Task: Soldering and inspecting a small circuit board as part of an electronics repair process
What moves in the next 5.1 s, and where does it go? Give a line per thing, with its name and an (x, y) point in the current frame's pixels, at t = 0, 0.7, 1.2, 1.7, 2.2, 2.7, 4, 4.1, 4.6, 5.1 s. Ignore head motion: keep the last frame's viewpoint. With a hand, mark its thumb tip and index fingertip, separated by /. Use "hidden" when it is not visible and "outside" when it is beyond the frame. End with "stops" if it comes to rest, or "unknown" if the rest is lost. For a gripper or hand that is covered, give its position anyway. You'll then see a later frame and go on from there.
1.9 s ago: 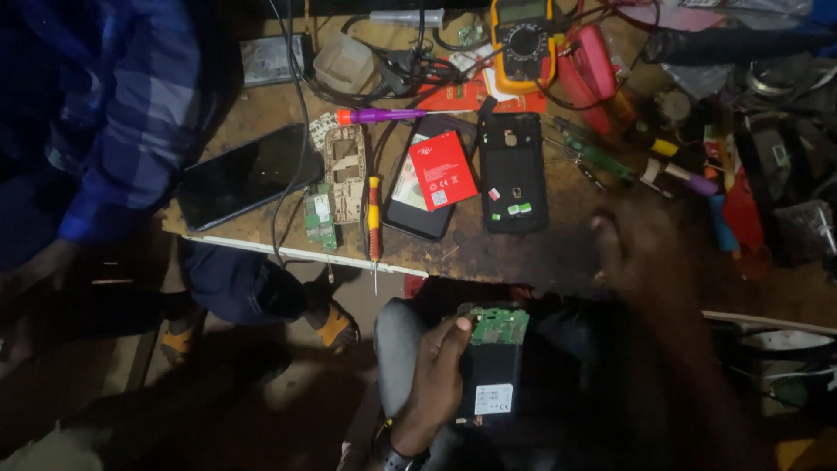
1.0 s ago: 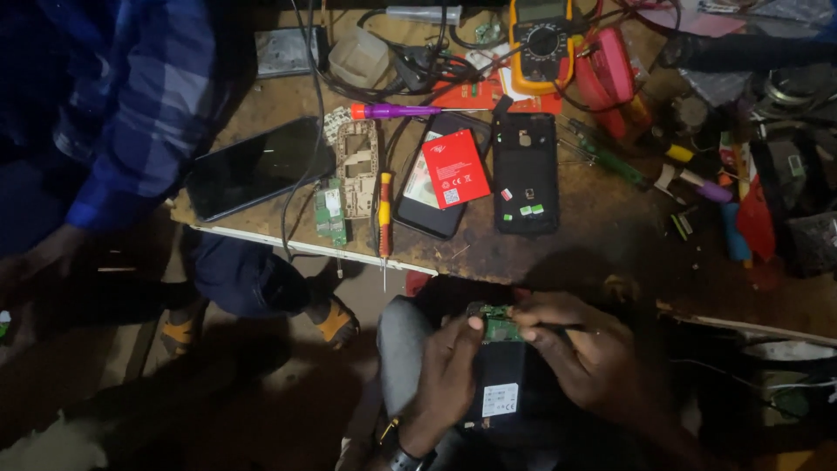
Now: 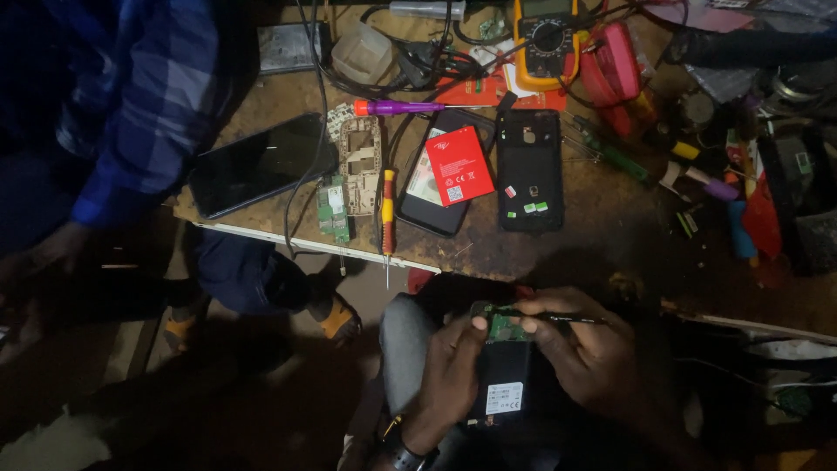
black tweezers: (552, 317) (555, 315) (561, 319) (560, 319) (566, 315) (595, 298) (540, 315) stops
left hand: (480, 317)/(520, 317) (480, 318)/(517, 320) (483, 318)/(515, 326) (483, 317)/(516, 318) (485, 320)/(518, 322) (478, 318)/(500, 324) (478, 318)/(500, 309) (477, 318)/(498, 316) stops
right hand: (529, 324)/(521, 308) (528, 322)/(522, 303) (533, 325)/(527, 308) (532, 326)/(527, 306) (532, 323)/(531, 305) (583, 305)/(563, 302) (531, 322)/(514, 294) stops

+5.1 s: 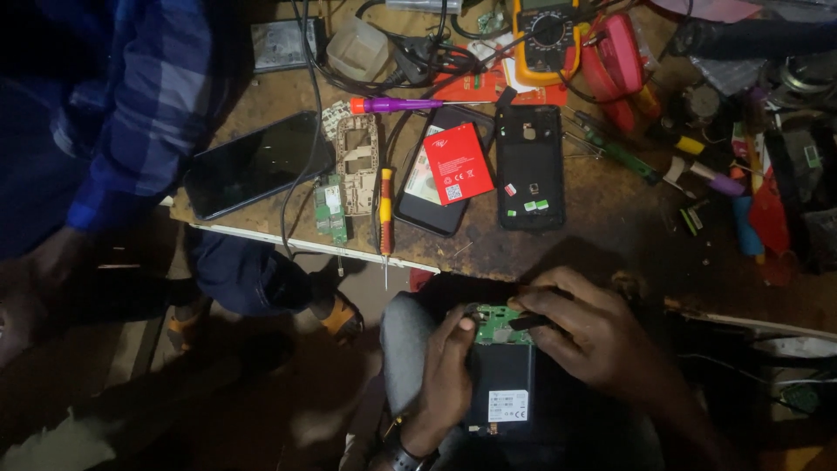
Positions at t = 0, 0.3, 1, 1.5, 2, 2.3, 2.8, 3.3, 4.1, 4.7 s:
black tweezers: (538, 321) (538, 325) (537, 336) (537, 339) (537, 339) (535, 338) (548, 326) (626, 227) (636, 228) (636, 228)
left hand: (467, 315)/(498, 320) (453, 315)/(495, 317) (449, 313)/(498, 301) (453, 315)/(495, 316) (462, 316)/(500, 303) (490, 327)/(501, 315) (490, 325)/(502, 313) (482, 318)/(494, 298) (495, 332)/(509, 319) (498, 339)/(511, 331)
right hand: (531, 322)/(513, 299) (518, 341)/(511, 301) (533, 343)/(512, 301) (535, 342)/(512, 303) (536, 346)/(512, 303) (531, 339)/(510, 300) (550, 328)/(523, 290) (622, 243)/(629, 214) (527, 329)/(514, 304) (529, 334)/(518, 320)

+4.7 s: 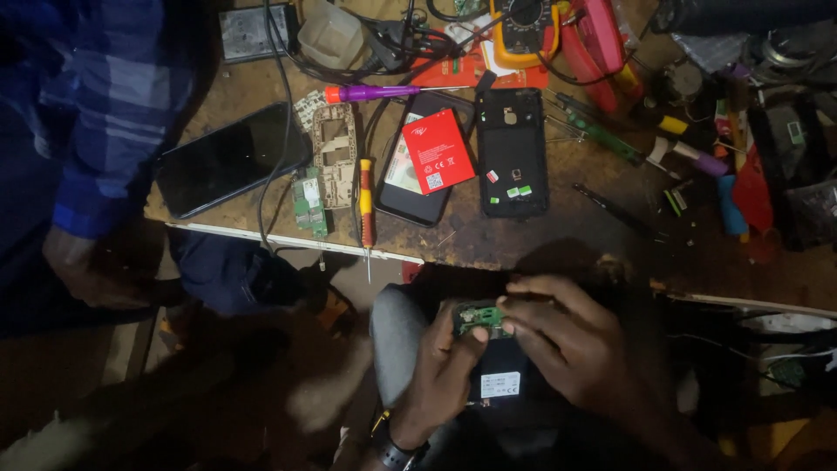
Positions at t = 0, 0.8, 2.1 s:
left hand: (482, 328)/(495, 319) (503, 369)/(513, 344) (483, 332)/(498, 321)
right hand: (513, 322)/(502, 308) (513, 363)/(503, 344) (537, 335)/(520, 309)

